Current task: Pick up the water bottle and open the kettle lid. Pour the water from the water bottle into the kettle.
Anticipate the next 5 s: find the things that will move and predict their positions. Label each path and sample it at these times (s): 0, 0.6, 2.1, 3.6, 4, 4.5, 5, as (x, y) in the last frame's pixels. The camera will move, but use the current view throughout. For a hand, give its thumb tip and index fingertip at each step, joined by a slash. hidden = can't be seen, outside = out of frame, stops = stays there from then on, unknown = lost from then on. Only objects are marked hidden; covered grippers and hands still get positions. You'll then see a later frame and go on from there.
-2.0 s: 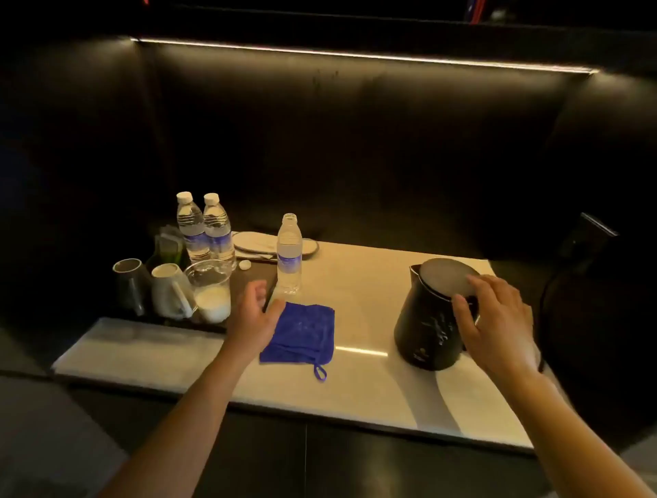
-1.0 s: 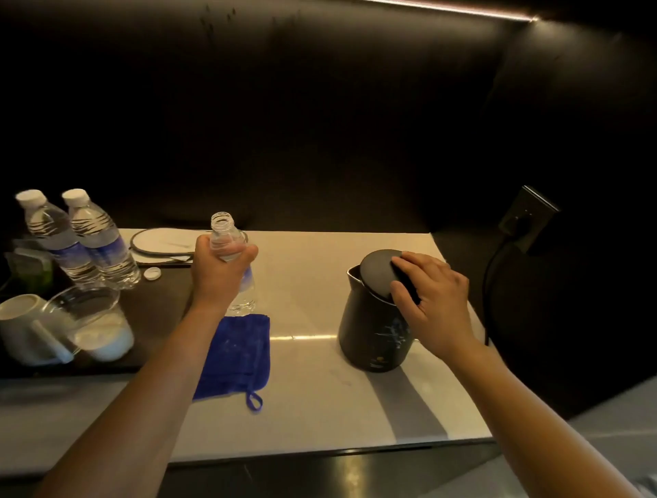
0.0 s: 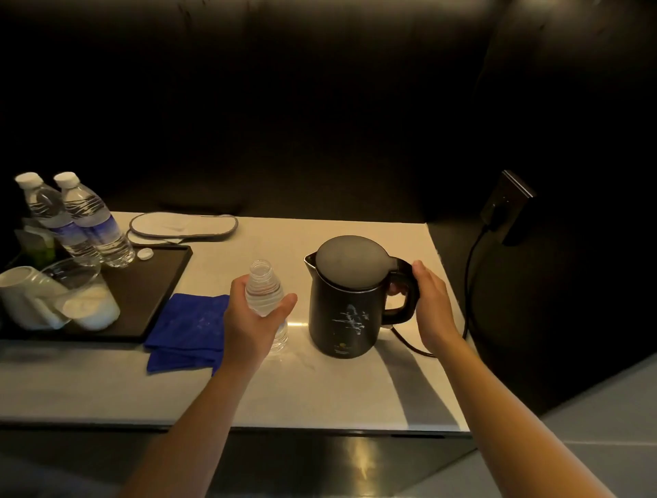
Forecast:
uncapped clear water bottle: (266, 306) (265, 303) (269, 261) (267, 248) (266, 248) (267, 257) (257, 259)
left hand: (292, 299)/(262, 277) (284, 287)/(252, 273) (310, 276)/(308, 232) (313, 267)/(311, 230) (312, 268)/(312, 230) (312, 270)/(309, 240) (302, 252)/(300, 224)
right hand: (413, 261)/(394, 281) (418, 268)/(399, 281) (394, 239)/(398, 200) stops

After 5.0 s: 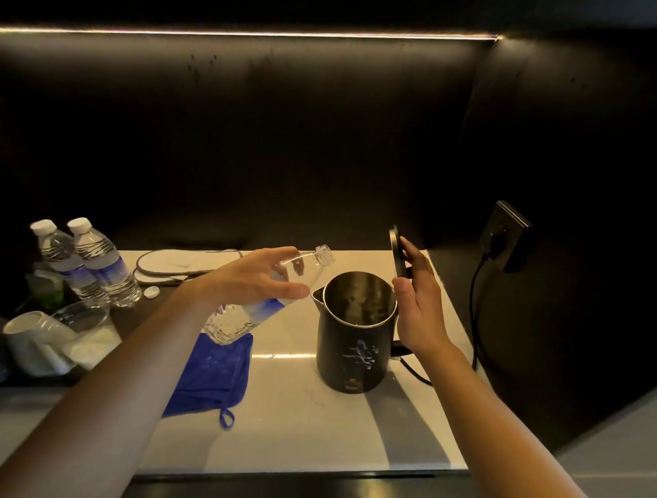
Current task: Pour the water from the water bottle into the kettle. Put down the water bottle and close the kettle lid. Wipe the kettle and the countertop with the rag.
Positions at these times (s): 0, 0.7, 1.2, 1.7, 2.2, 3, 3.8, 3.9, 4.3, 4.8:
uncapped clear water bottle: (265, 298) (205, 270) (194, 280) (189, 283) stops
blue rag: (207, 374) (207, 374) (207, 374) (207, 374) (207, 374) (207, 374) (202, 374) (212, 369) (328, 350) (337, 347)
left hand: (308, 289)/(305, 260) (225, 253)/(198, 242) (213, 260)/(184, 252) (207, 275)/(165, 259) (325, 320)/(331, 306) (326, 317)/(328, 303) (227, 358)/(222, 349) (225, 344)/(228, 342) (317, 338)/(301, 308) (317, 330)/(306, 308)
right hand: (396, 274)/(399, 238) (396, 276)/(395, 237) (396, 277)/(390, 240) (390, 281)/(390, 241) (389, 272)/(387, 235) (345, 305)/(353, 264) (369, 297)/(371, 270) (369, 299)/(373, 271) stops

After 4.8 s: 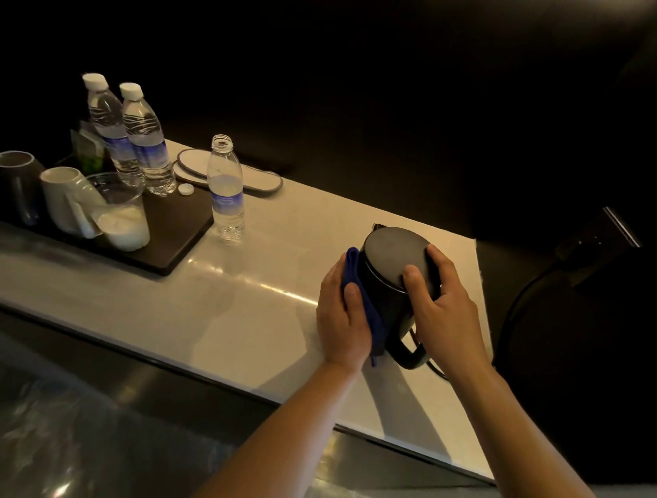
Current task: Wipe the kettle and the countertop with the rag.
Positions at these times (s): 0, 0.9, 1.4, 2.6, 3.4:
blue rag: (363, 304) (352, 298) (364, 287) (228, 281) (227, 275)
left hand: (346, 280)/(341, 254) (339, 267)/(359, 275) (351, 253)/(369, 251) (258, 285)/(259, 264) (259, 284)/(255, 256)
right hand: (412, 269)/(429, 243) (410, 272)/(429, 244) (417, 271)/(421, 237) (422, 268)/(419, 235) (432, 269)/(432, 246)

